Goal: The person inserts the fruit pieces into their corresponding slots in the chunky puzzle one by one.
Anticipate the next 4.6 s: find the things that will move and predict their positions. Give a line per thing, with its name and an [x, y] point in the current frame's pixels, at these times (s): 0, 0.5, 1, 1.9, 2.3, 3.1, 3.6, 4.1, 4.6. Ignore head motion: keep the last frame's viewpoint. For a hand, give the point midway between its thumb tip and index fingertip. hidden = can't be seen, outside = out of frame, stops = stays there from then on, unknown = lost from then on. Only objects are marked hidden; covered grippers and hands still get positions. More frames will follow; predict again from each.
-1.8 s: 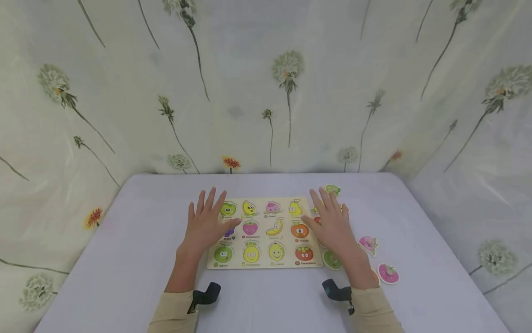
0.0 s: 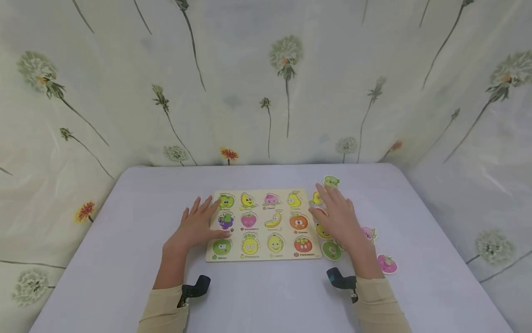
right hand: [321, 194] [325, 195] [325, 200] [326, 207] stops

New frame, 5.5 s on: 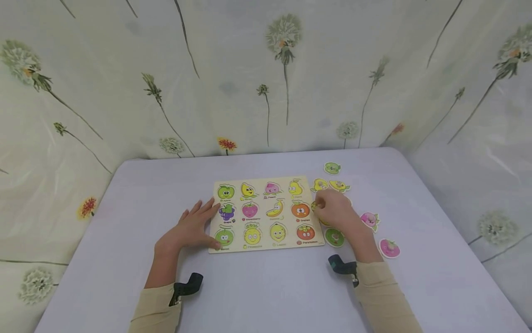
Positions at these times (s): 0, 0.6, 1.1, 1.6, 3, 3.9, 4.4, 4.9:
red tomato puzzle piece: [318, 204] [314, 210] [311, 216] [308, 223] [304, 231] stops
right hand: [324, 207] [323, 213] [318, 218] [317, 222] [313, 229] [313, 229] [313, 227] [316, 218]

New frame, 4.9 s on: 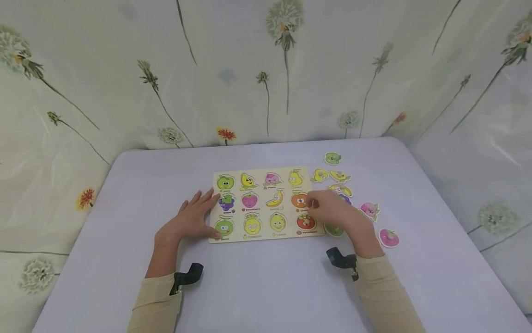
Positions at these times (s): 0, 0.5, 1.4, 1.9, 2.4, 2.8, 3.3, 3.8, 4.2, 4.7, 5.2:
yellow lemon puzzle piece: hidden hidden [325, 208] [325, 208] [325, 208] [324, 206] [321, 204] [314, 204] [307, 206] [300, 209] [295, 211]
right hand: [317, 209] [325, 201] [332, 200] [331, 205] [332, 207] [332, 205] [329, 203] [322, 204] [316, 207] [308, 208] [303, 210]

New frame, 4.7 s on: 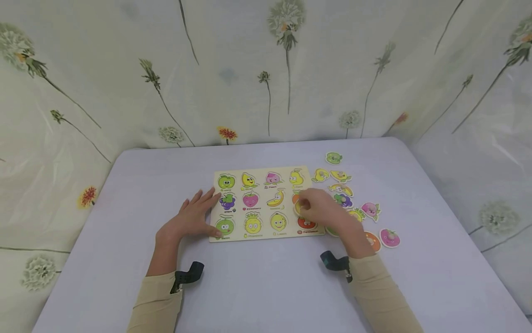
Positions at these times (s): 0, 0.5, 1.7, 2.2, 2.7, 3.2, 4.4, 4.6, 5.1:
yellow lemon puzzle piece: [301, 208] [296, 210] [284, 217] [279, 220] stops
right hand: [309, 208] [304, 210] [293, 216] [289, 218] [288, 220] [286, 221] [299, 210] [301, 210] [312, 211]

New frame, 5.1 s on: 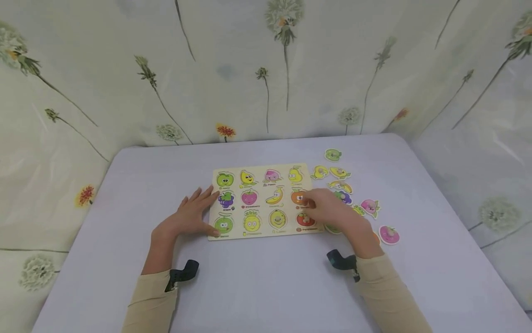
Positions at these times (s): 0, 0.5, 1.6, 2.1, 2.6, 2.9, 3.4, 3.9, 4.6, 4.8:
green melon puzzle piece: [332, 228] [332, 228] [332, 228] [332, 228] [333, 223] [332, 223] [331, 220] [325, 217] [313, 215] [310, 215]
right hand: [311, 208] [321, 210] [335, 217] [339, 220] [340, 222] [340, 222] [339, 218] [333, 215] [323, 214] [319, 213]

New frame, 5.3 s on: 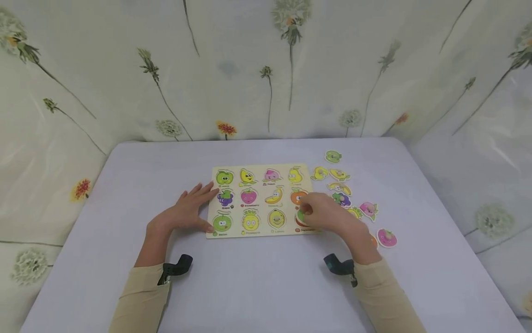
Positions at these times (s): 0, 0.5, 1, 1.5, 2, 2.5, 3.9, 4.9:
green melon puzzle piece: [303, 216] [297, 214] [290, 214] [285, 215] [278, 216] [274, 217] [255, 218] [241, 219]
right hand: [314, 214] [307, 213] [301, 213] [294, 214] [289, 215] [284, 216] [266, 216] [253, 217]

